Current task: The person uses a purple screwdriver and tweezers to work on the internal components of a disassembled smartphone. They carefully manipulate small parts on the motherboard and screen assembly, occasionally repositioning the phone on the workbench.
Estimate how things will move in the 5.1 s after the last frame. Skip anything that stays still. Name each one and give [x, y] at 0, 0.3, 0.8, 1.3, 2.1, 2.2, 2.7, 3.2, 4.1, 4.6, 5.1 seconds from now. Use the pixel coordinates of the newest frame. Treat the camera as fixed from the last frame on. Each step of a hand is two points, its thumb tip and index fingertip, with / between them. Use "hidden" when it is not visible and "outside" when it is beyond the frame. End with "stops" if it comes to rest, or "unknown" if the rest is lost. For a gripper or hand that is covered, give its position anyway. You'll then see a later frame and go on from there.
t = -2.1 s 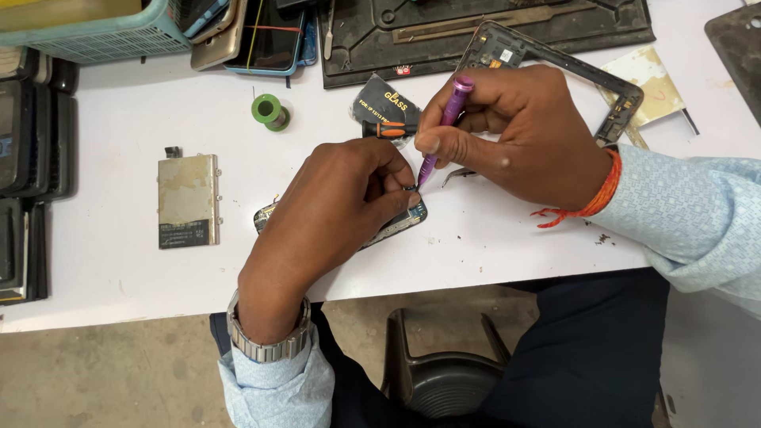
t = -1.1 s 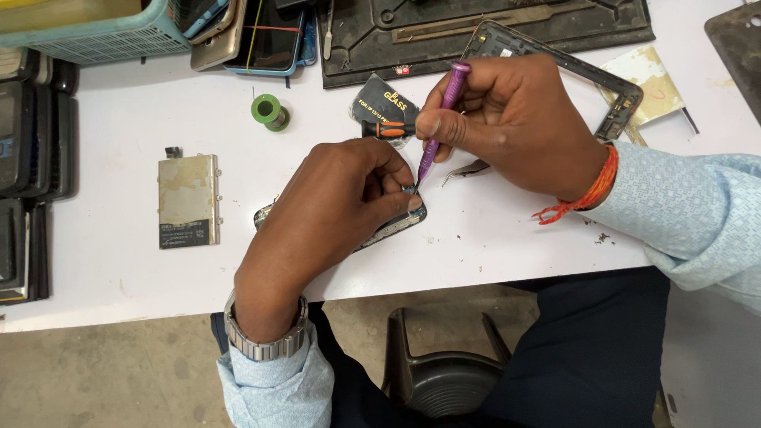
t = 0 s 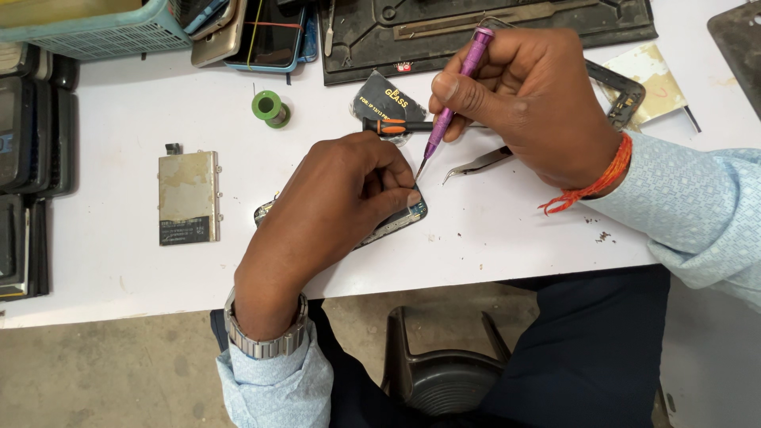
purple screwdriver: [454, 97] [454, 96] [488, 49] [464, 181] [499, 170] [503, 166] [537, 158] [538, 157] [489, 128] [484, 130] [497, 116]
disassembled smartphone with exposed motherboard: [386, 222] [401, 212] [362, 212] stops
left hand: [415, 199]/[404, 185] [407, 192]/[400, 192] [374, 169]/[368, 169] [327, 126]/[316, 131] [371, 109]/[349, 133] [371, 108]/[351, 129] [373, 117]/[351, 96] [384, 131]/[350, 102] [379, 118]/[350, 133] [375, 126]/[349, 143] [378, 125]/[351, 155]
right hand: [440, 86]/[438, 93] [440, 86]/[439, 91] [463, 78]/[457, 92] [459, 189]/[444, 180] [491, 171]/[479, 160] [494, 165]/[479, 156] [517, 151]/[502, 147] [516, 151]/[506, 143] [476, 170]/[475, 158] [466, 175]/[470, 161] [487, 154]/[482, 146]

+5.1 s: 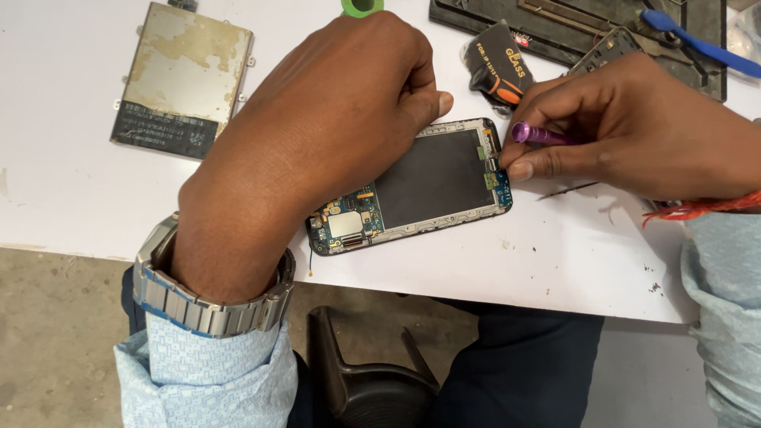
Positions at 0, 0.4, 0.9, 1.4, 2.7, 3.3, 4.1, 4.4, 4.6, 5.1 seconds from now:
purple screwdriver: [545, 137] [641, 72] [634, 108] [614, 118] stops
left hand: [444, 95]/[394, 118] [444, 138]/[405, 116] [431, 147]/[402, 122] stops
right hand: [524, 172]/[512, 162] [679, 53]/[638, 62] [661, 86]/[649, 64] [621, 106]/[624, 78] [625, 106]/[627, 78] [617, 106]/[621, 74] [626, 99]/[637, 80] [626, 100]/[632, 86] [623, 105]/[634, 85] [630, 106]/[625, 82]

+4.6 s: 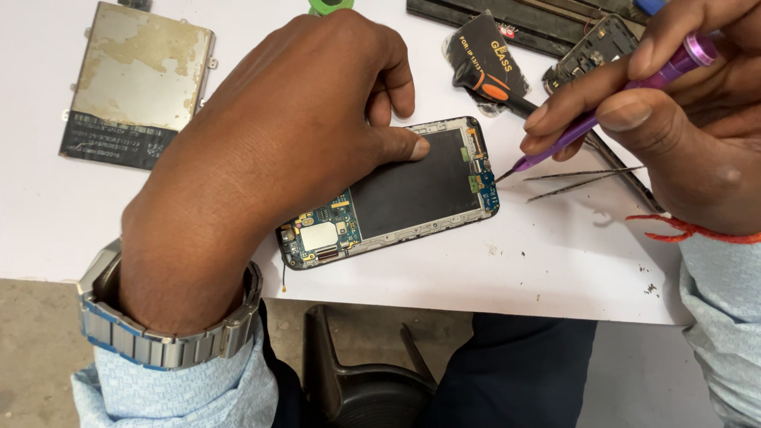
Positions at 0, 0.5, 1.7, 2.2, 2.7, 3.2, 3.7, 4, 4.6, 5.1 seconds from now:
purple screwdriver: [604, 109] [606, 113] [588, 128] [530, 144] [534, 135] [514, 152] [500, 115] [486, 136] [516, 115] [522, 114]
disassembled smartphone with exposed motherboard: [386, 193] [387, 193] [379, 199] [375, 190] [371, 185] [363, 185] [363, 182] [362, 180] [369, 175] [370, 174]
left hand: [417, 147]/[382, 123] [418, 146]/[383, 119] [410, 155]/[378, 119] [401, 151]/[372, 111] [394, 152]/[369, 114] [383, 152]/[358, 114] [382, 147]/[355, 114] [382, 144]/[356, 113] [386, 136]/[359, 110] [388, 136]/[361, 110]
right hand: [616, 99]/[628, 77] [623, 101]/[618, 74] [536, 171]/[616, 72] [498, 178]/[498, 120] [472, 198]/[504, 106] [473, 221]/[495, 113] [488, 142]/[458, 64] [447, 199]/[493, 142] [493, 156]/[497, 132] [469, 175]/[472, 147]

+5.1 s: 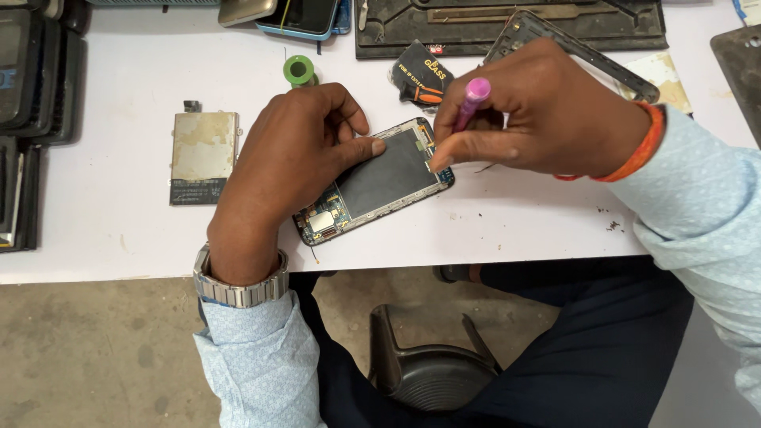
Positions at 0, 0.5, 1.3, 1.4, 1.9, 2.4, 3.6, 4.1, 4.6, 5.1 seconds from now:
purple screwdriver: [468, 108] [476, 104] [472, 115] [474, 111] [495, 39] [511, 0] [392, 142] [398, 135] [443, 186] [434, 177]
disassembled smartphone with exposed motherboard: [372, 181] [375, 181] [375, 179] [375, 178] [389, 165] [366, 180] [357, 172] [352, 146] [358, 154] [360, 166]
left hand: [381, 148]/[357, 134] [382, 147]/[358, 133] [384, 145]/[361, 133] [385, 142]/[361, 133] [399, 131]/[370, 123] [240, 6]/[196, 10] [327, 225]/[290, 227] [268, 134]/[279, 122] [308, 198]/[331, 183] [312, 214]/[326, 208]
right hand: [439, 165]/[437, 143] [453, 144]/[466, 129] [447, 166]/[454, 140] [442, 159]/[451, 133] [466, 80]/[475, 74] [483, 22]/[475, 23] [364, 199]/[337, 119] [357, 161]/[361, 104] [403, 180]/[403, 146] [406, 212]/[404, 133]

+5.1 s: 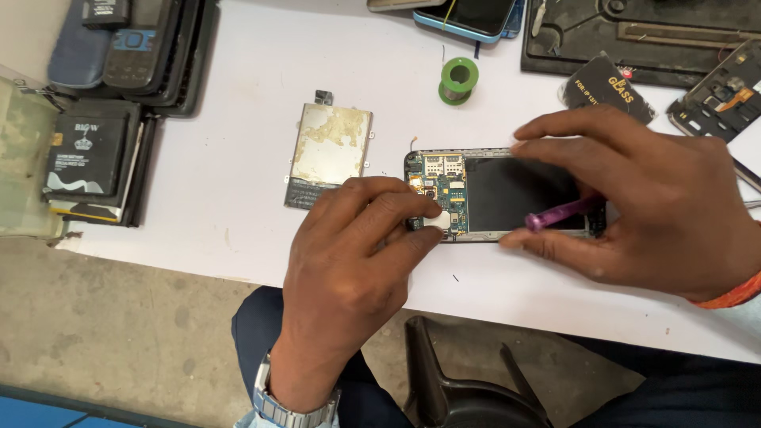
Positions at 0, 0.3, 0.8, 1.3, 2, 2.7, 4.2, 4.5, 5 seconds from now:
purple screwdriver: [561, 214] [554, 221] [559, 229] [555, 209] [653, 280] [614, 297] [633, 138] stops
disassembled smartphone with exposed motherboard: [502, 195] [500, 195] [500, 194] [491, 180] [484, 180] [494, 178] [495, 175] [495, 177] [485, 182]
curved metal tweezers: hidden hidden hidden hidden hidden hidden [716, 180] [688, 180] [542, 225]
left hand: [414, 231]/[433, 228] [414, 248]/[426, 239] [413, 250]/[430, 247] [424, 207]/[433, 191] [453, 235]/[458, 206] [448, 247]/[449, 210] [439, 207]/[443, 174] [448, 201]/[451, 171] [453, 226]/[450, 193]
right hand: [513, 246]/[535, 157] [507, 246]/[524, 165] [509, 256]/[524, 165] [534, 210]/[509, 147] [611, 277]/[590, 252] [547, 300]/[538, 272] [697, 203]/[707, 167] [660, 205]/[656, 166] [579, 238]/[559, 209]

